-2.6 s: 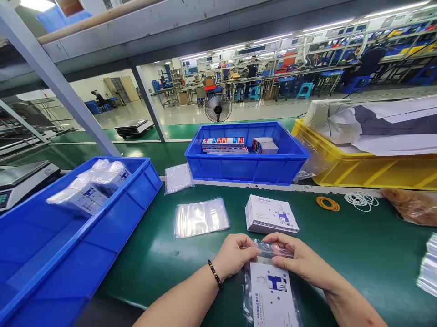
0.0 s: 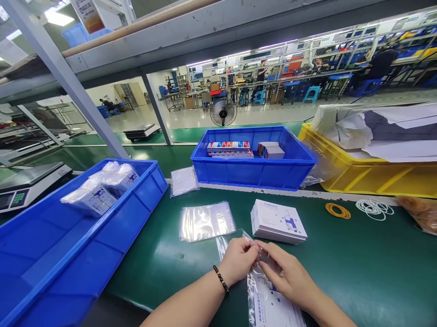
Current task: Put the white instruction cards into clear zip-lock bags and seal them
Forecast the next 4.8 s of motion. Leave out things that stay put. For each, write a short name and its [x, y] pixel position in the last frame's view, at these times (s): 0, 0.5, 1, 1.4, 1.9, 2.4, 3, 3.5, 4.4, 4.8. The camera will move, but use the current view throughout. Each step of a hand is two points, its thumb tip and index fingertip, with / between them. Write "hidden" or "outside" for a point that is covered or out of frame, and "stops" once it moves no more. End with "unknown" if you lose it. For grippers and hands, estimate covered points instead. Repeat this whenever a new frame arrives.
clear zip-lock bag: [236, 253] [237, 257] [248, 267] [264, 289] [277, 292] [275, 291] [276, 293] [275, 297] [275, 295] [274, 290]
white instruction card: [281, 219] [281, 219] [281, 219] [281, 219] [281, 219] [294, 214] [287, 233] [272, 305] [275, 303] [275, 294]
left hand: [260, 247]/[259, 258] [260, 260]/[255, 269] [252, 243]/[249, 255] [260, 266]/[261, 267] [261, 265]/[265, 272] [265, 267]/[266, 275] [270, 273]/[270, 276] [269, 261]/[269, 269] [266, 260]/[265, 263] [246, 235]/[250, 225]
right hand: [263, 259]/[252, 247] [267, 254]/[273, 271] [265, 258]/[259, 254] [273, 269]/[290, 284] [293, 232]/[287, 225] [319, 223]/[320, 217] [312, 229]/[306, 224] [278, 270]/[283, 283] [267, 256]/[275, 268] [276, 251]/[269, 243]

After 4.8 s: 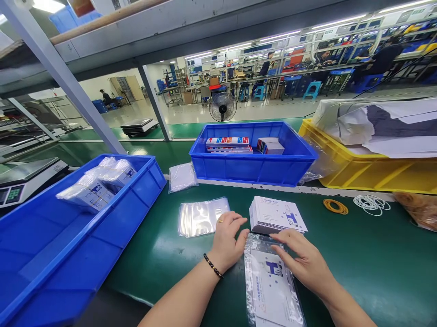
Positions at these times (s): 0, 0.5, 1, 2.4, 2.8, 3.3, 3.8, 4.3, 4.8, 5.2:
clear zip-lock bag: [203, 217] [208, 221] [247, 252] [239, 247] [249, 254] [265, 266] [268, 278] [271, 278] [272, 284] [271, 283]
white instruction card: [280, 213] [280, 213] [280, 213] [280, 213] [280, 213] [280, 213] [294, 209] [272, 270] [272, 291] [271, 290]
left hand: [244, 230]/[248, 221] [224, 226]/[231, 227] [267, 271]/[266, 266] [255, 241]/[256, 247] unknown
right hand: [274, 246]/[267, 238] [274, 245]/[269, 246] [262, 244]/[252, 237] unknown

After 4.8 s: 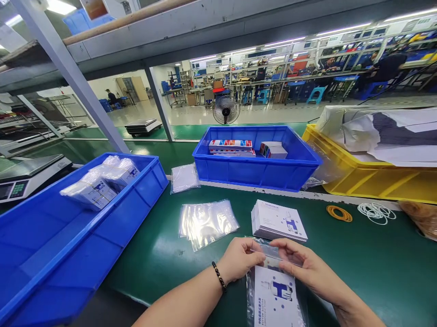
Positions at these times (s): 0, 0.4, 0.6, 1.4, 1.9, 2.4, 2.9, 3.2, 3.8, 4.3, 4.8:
clear zip-lock bag: [213, 224] [213, 224] [213, 224] [213, 224] [212, 224] [239, 246] [239, 254] [251, 261] [250, 269] [259, 262] [272, 271]
left hand: [271, 257]/[263, 258] [266, 255]/[261, 258] [266, 256]/[262, 259] [248, 237]/[251, 229] [228, 229]/[233, 229] [255, 253]/[257, 261] [257, 243]/[258, 257] [261, 251]/[256, 263] [260, 253]/[250, 262] [258, 248]/[242, 255] [257, 259]/[257, 261]
right hand: [276, 259]/[270, 251] [272, 254]/[282, 264] [270, 254]/[279, 266] [276, 252]/[281, 263] [276, 250]/[277, 259] [263, 250]/[252, 240] [268, 259]/[250, 241] [264, 257]/[262, 264] [265, 255]/[271, 273] [258, 255]/[260, 246] [269, 260]/[264, 264]

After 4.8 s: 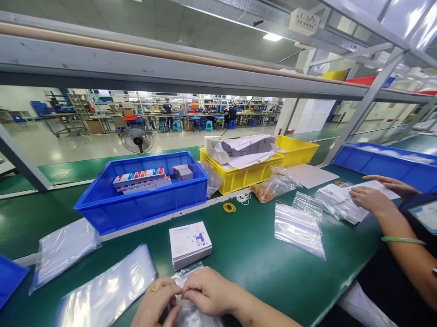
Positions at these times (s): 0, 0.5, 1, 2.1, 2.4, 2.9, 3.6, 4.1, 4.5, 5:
clear zip-lock bag: [188, 304] [184, 319] [184, 323] outside outside outside stops
white instruction card: [190, 240] [190, 240] [195, 231] outside outside outside outside stops
clear zip-lock bag: [109, 293] [109, 293] [109, 293] [109, 293] [109, 293] [109, 293] [109, 293] [115, 293] [151, 323] [149, 318]
left hand: [175, 302]/[177, 303] [176, 298]/[171, 313] [182, 309]/[183, 313] [184, 294]/[181, 286] [181, 289]/[176, 299] [186, 295]/[185, 302] [145, 299]/[148, 263] [146, 278]/[152, 284] [184, 296]/[186, 304] [178, 282]/[177, 299]
right hand: [187, 292]/[184, 301] [203, 250]/[197, 250] [210, 234]/[208, 229] [187, 293]/[194, 307] [189, 286]/[185, 281] [182, 290]/[193, 300] [191, 273]/[185, 275] [183, 285]/[181, 291] [186, 282]/[176, 274] [179, 297]/[176, 299]

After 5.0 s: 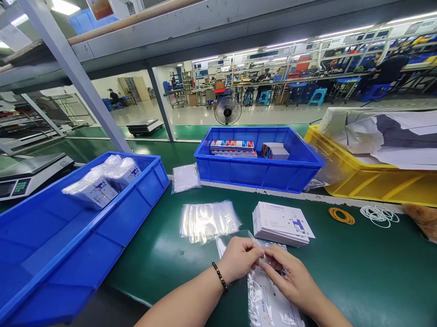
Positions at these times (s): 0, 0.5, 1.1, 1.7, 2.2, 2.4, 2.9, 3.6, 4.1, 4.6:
clear zip-lock bag: [242, 256] [254, 274] [265, 287] [277, 291] [279, 293] [279, 293] [273, 291] [272, 281] [274, 279] [269, 280]
white instruction card: [284, 220] [284, 220] [284, 220] [283, 220] [285, 247] [279, 265] [270, 302] [270, 292] [272, 283] [270, 284]
left hand: [264, 249]/[260, 260] [257, 258]/[253, 267] [261, 262]/[262, 264] [268, 266]/[267, 274] [270, 266]/[274, 271] [271, 266]/[273, 269] [275, 261]/[268, 255] [267, 261]/[263, 261] [263, 248]/[262, 244] [230, 232]/[233, 227]
right hand: [264, 260]/[259, 259] [269, 252]/[270, 257] [275, 261]/[286, 278] [304, 226]/[306, 221] [304, 234]/[300, 231] [293, 245]/[287, 246] [276, 265]/[282, 277] [273, 257]/[282, 272] [277, 258]/[274, 263] [280, 255]/[275, 252]

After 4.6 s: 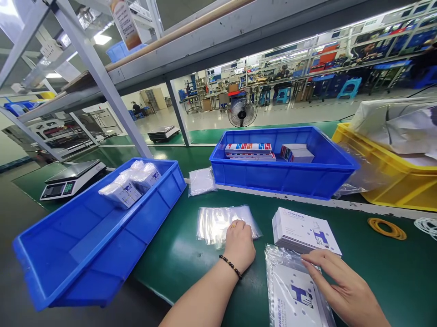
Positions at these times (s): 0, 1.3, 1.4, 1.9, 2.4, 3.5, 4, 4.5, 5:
clear zip-lock bag: [228, 224] [261, 262] [261, 266] [285, 276] [285, 287] [303, 300] [301, 302] stops
white instruction card: [308, 230] [308, 230] [308, 230] [308, 230] [308, 230] [308, 230] [318, 231] [326, 238] [301, 306]
left hand: [248, 238]/[251, 233] [287, 263]/[288, 271] [290, 266]/[290, 273] [285, 276]/[278, 282] [276, 250]/[277, 257] [282, 273]/[285, 279] [288, 281]/[289, 287] [291, 284]/[293, 290] [292, 273]/[294, 280]
right hand: [306, 268]/[300, 263] [286, 272]/[282, 271] [287, 271]/[285, 274] [297, 261]/[304, 278] [298, 270]/[289, 271] [337, 242]/[329, 238] [338, 239]/[344, 233] [350, 242]/[355, 233] [309, 270]/[310, 282]

